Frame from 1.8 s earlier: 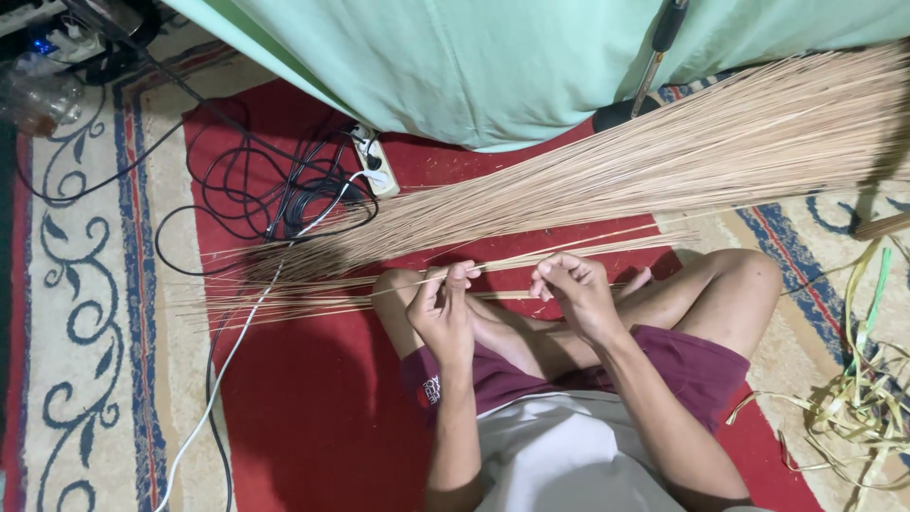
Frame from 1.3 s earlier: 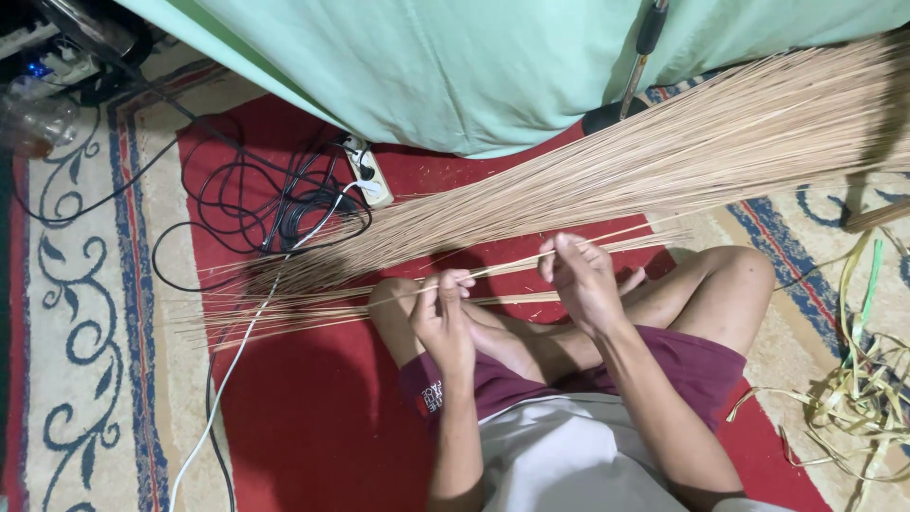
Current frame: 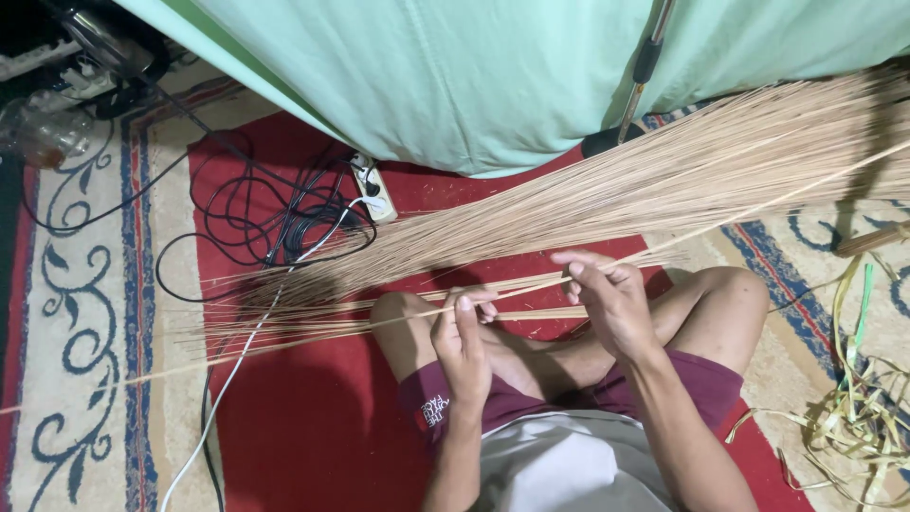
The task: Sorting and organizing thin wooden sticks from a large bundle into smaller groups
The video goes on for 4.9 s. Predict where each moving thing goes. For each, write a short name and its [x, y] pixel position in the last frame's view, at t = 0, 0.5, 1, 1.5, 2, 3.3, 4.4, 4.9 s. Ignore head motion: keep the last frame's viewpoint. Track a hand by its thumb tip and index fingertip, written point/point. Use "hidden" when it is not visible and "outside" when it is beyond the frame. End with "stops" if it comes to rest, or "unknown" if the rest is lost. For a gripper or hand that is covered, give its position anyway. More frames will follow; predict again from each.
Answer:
left hand: [462, 297]/[494, 294] [468, 296]/[476, 293] [500, 303]/[502, 302] [491, 300]/[494, 303] [485, 303]/[490, 305] [467, 296]/[499, 295] [460, 303]/[490, 307] [456, 300]/[486, 302]
right hand: [572, 267]/[556, 256] [587, 257]/[569, 250] [506, 300]/[504, 312] [530, 296]/[513, 301] [530, 286]/[522, 312] [596, 269]/[583, 255] [597, 282]/[599, 251] [588, 280]/[587, 252]

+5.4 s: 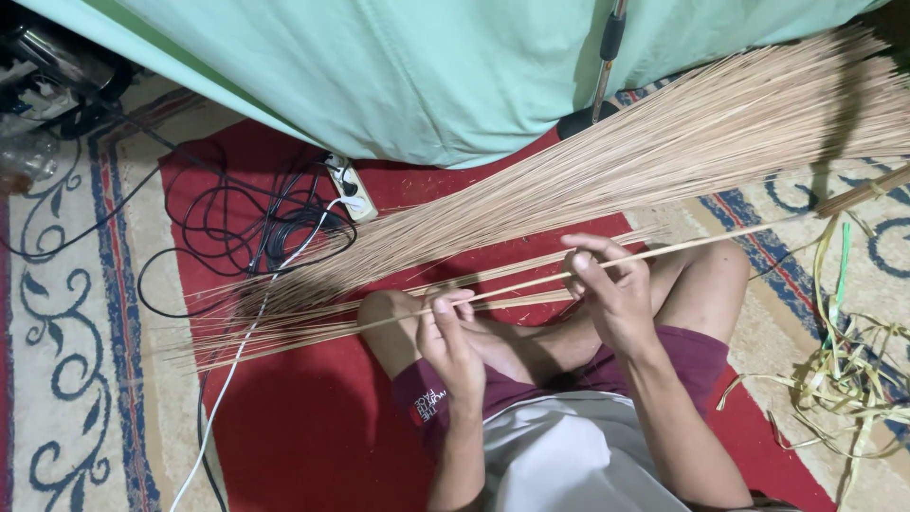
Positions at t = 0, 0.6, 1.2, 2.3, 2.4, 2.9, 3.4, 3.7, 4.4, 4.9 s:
single thin wooden stick: [476, 297] [423, 309] [410, 314] [409, 312] [395, 323] [356, 331] [376, 311] [377, 315] [378, 337] [362, 323]
left hand: [438, 301]/[467, 298] [435, 301]/[467, 297] [426, 305]/[457, 299] [456, 297]/[484, 296] [456, 299]/[482, 298] [440, 296]/[467, 292] [431, 292]/[458, 291] [447, 291]/[471, 287] [492, 300]/[501, 284] [453, 294]/[476, 290]
right hand: [579, 263]/[567, 242] [576, 262]/[562, 256] [563, 285]/[555, 265] [516, 298]/[506, 293] [515, 290]/[509, 297] [554, 259]/[537, 261] [570, 260]/[556, 254] [559, 262]/[546, 261] [533, 274]/[529, 275] [516, 295]/[512, 295]

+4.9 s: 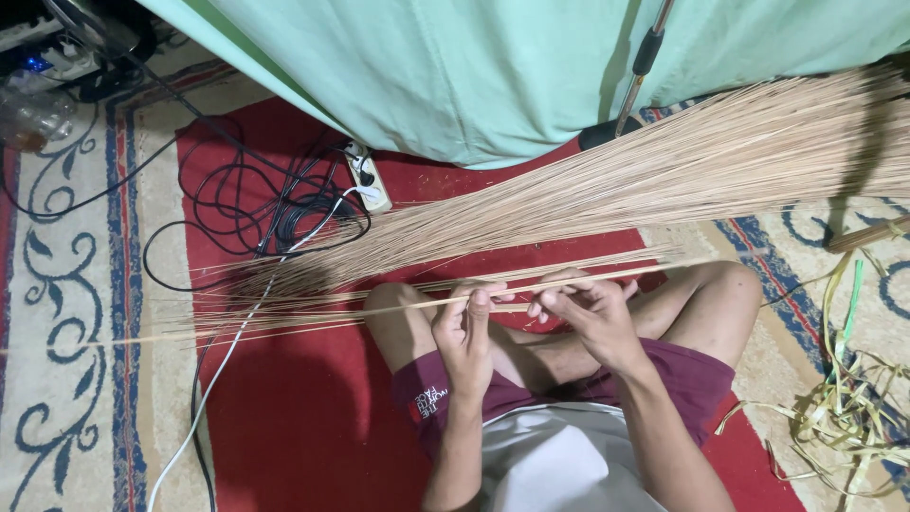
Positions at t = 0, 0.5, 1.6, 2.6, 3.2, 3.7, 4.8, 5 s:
single thin wooden stick: [384, 310] [393, 313] [358, 321] [355, 335] [346, 320] [332, 327] [336, 315] [334, 313]
left hand: [478, 290]/[502, 288] [491, 289]/[509, 291] [495, 292]/[515, 294] [517, 293]/[537, 293] [489, 289]/[510, 292] [507, 291]/[529, 289] [500, 292]/[523, 295] [499, 293]/[522, 293]
right hand: [539, 297]/[535, 297] [565, 280]/[557, 278] [583, 276]/[583, 291] [558, 284]/[555, 284] [591, 272]/[580, 272] [565, 283]/[553, 292] [583, 290]/[573, 296] [582, 292]/[577, 296]

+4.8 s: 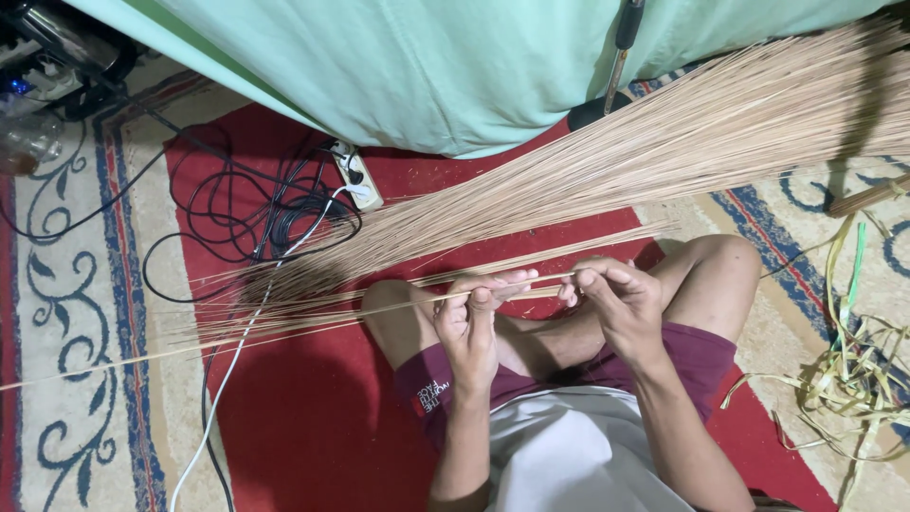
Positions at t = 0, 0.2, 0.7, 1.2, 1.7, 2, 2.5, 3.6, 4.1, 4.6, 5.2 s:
single thin wooden stick: [320, 320] [319, 318] [320, 343] [329, 342] [329, 366] [327, 346] [330, 335] [384, 274] [422, 255] hidden hidden
left hand: [483, 285]/[507, 287] [482, 286]/[506, 285] [490, 287]/[515, 282] [488, 288]/[511, 282] [503, 292]/[527, 285] [486, 292]/[509, 283] [485, 291]/[506, 285] [424, 260]/[447, 245] [399, 257]/[410, 265] [470, 288]/[461, 260] [461, 271]/[460, 265]
right hand: [570, 276]/[561, 283] [569, 278]/[564, 283] [574, 272]/[570, 279] [581, 269]/[576, 267] [583, 264]/[583, 274] [577, 289]/[570, 302] [598, 260]/[592, 258] [639, 215]/[636, 243] [670, 206]/[673, 216] [668, 215]/[675, 201] [597, 244]/[599, 238]

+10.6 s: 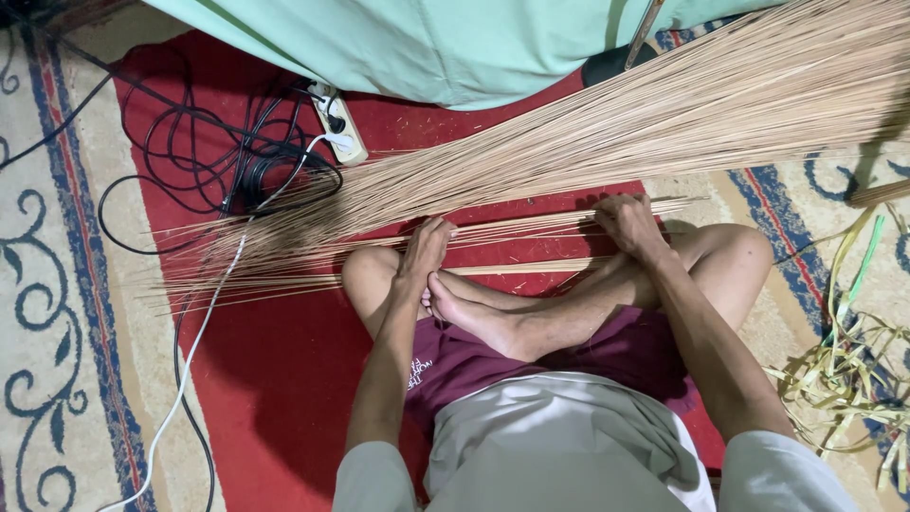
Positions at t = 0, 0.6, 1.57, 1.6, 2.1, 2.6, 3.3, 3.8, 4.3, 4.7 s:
right hand: [595, 217]/[595, 212] [592, 218]/[591, 211] [593, 222]/[594, 219] [593, 223]/[593, 219] [594, 214]/[594, 205] [591, 214]/[592, 208] [593, 213]/[594, 206] [589, 212]/[588, 207] [581, 234]/[589, 223] [588, 232]/[590, 219]

